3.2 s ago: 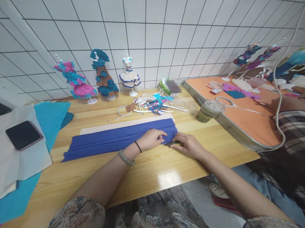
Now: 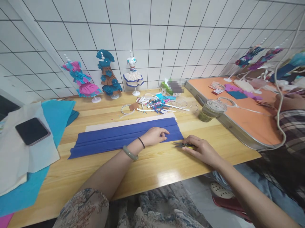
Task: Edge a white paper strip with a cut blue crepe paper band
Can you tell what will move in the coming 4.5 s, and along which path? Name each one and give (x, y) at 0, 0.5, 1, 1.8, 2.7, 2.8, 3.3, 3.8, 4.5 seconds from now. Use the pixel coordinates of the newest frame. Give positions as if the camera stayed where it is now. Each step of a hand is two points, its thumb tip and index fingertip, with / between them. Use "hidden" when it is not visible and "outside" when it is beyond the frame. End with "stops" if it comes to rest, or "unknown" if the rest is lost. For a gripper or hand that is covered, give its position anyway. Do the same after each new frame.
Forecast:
small yellow-handled thread snips: (183, 145) (179, 144) (180, 144) (181, 144) (178, 146) (178, 145) (178, 143) (172, 141) (170, 142)
left hand: (166, 139)/(169, 135) (167, 140)/(171, 134) (134, 150)/(136, 141) (113, 155)/(115, 150) (160, 142)/(158, 143) stops
right hand: (185, 149)/(183, 145) (183, 145)/(175, 138) (186, 145)/(176, 139) (185, 147)/(175, 140) (179, 149)/(178, 145) (179, 148)/(177, 144) (179, 145)/(178, 142) (174, 145)/(172, 140) (170, 145)/(168, 140)

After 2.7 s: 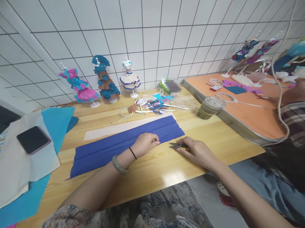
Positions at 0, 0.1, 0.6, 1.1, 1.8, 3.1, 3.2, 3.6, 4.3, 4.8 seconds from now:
small yellow-handled thread snips: (179, 146) (178, 145) (178, 142) (173, 142) (170, 142) (168, 143) (169, 142) (167, 142) stops
right hand: (180, 149)/(178, 145) (179, 148)/(177, 144) (179, 145)/(178, 142) (174, 145)/(172, 140) (170, 145)/(168, 141) (168, 146)/(166, 142) (169, 145)/(167, 141) (168, 145)/(166, 140) stops

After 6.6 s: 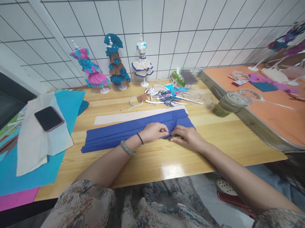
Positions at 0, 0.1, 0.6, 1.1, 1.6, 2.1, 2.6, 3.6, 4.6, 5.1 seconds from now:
small yellow-handled thread snips: (173, 136) (173, 136) (172, 137) (172, 137) (170, 138) (169, 137) (168, 138) (167, 139) (163, 140) (163, 140)
left hand: (168, 134)/(168, 135) (168, 134)/(167, 134) (168, 135)/(168, 134) (164, 134)/(165, 129) (155, 139)/(153, 141) stops
right hand: (173, 140)/(170, 136) (172, 139)/(170, 136) (172, 141)/(169, 136) (171, 141)/(170, 138) (170, 141)/(168, 137) (167, 142)/(166, 138) (167, 142)/(166, 138) (166, 142)/(165, 139) (163, 143)/(162, 139) (163, 143)/(161, 139)

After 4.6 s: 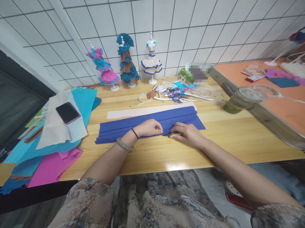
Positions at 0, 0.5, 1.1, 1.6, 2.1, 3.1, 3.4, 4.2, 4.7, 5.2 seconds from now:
blue crepe paper sheet: (149, 123) (149, 123) (149, 123) (149, 123) (149, 123) (149, 123) (149, 124) (154, 125) (158, 127) (158, 126)
small yellow-handled thread snips: (172, 134) (172, 134) (171, 134) (170, 134) (170, 134) (169, 135) (173, 137) (203, 127) (183, 131) (179, 126)
left hand: (163, 133)/(161, 134) (163, 133)/(161, 134) (163, 133)/(161, 134) (162, 133)/(161, 134) (163, 133)/(161, 134) (162, 133)/(161, 134) (162, 133)/(163, 132) (169, 135)/(171, 130) (127, 149)/(131, 141) (116, 146)/(117, 140)
right hand: (172, 137)/(170, 133) (172, 137)/(170, 133) (171, 137)/(169, 133) (169, 137)/(168, 133) (169, 137)/(168, 133) (168, 137)/(167, 134) (173, 141)/(173, 135) (206, 129)/(200, 126) (184, 132)/(175, 128) (178, 129)/(173, 127)

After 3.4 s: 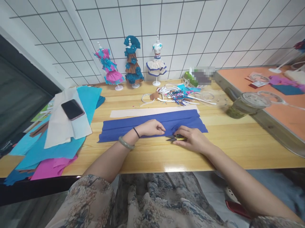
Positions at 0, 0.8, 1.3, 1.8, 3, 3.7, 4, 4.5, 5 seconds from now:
blue crepe paper sheet: (152, 124) (157, 126) (161, 128) (160, 127) (157, 126) stops
small yellow-handled thread snips: (175, 139) (205, 130) (186, 133) (181, 128) (190, 138) (180, 136) (177, 137) stops
left hand: (165, 134)/(165, 133) (171, 136)/(173, 131) (129, 147)/(133, 141) (119, 144)/(120, 138) (167, 136)/(166, 138) (166, 135)/(166, 137) stops
right hand: (175, 142)/(175, 136) (208, 132)/(202, 129) (187, 134)/(178, 129) (181, 131)/(175, 129) (191, 140)/(190, 138) (182, 138)/(181, 134) (177, 139)/(178, 135) stops

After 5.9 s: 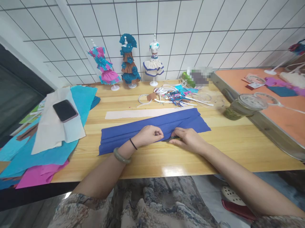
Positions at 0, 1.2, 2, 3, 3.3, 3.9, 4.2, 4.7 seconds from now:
small yellow-handled thread snips: (172, 139) (169, 140) (166, 140) (165, 141) (164, 141) (164, 142) (162, 142) (161, 142)
left hand: (162, 137)/(162, 138) (163, 137)/(163, 138) (163, 137)/(163, 138) (153, 141)/(151, 142) stops
right hand: (171, 141)/(172, 139) (168, 143)/(169, 139) (165, 144)/(167, 140) (164, 144)/(166, 140) (163, 144)/(165, 140) (163, 145)/(165, 141) (161, 145)/(163, 142) (159, 146)/(162, 142)

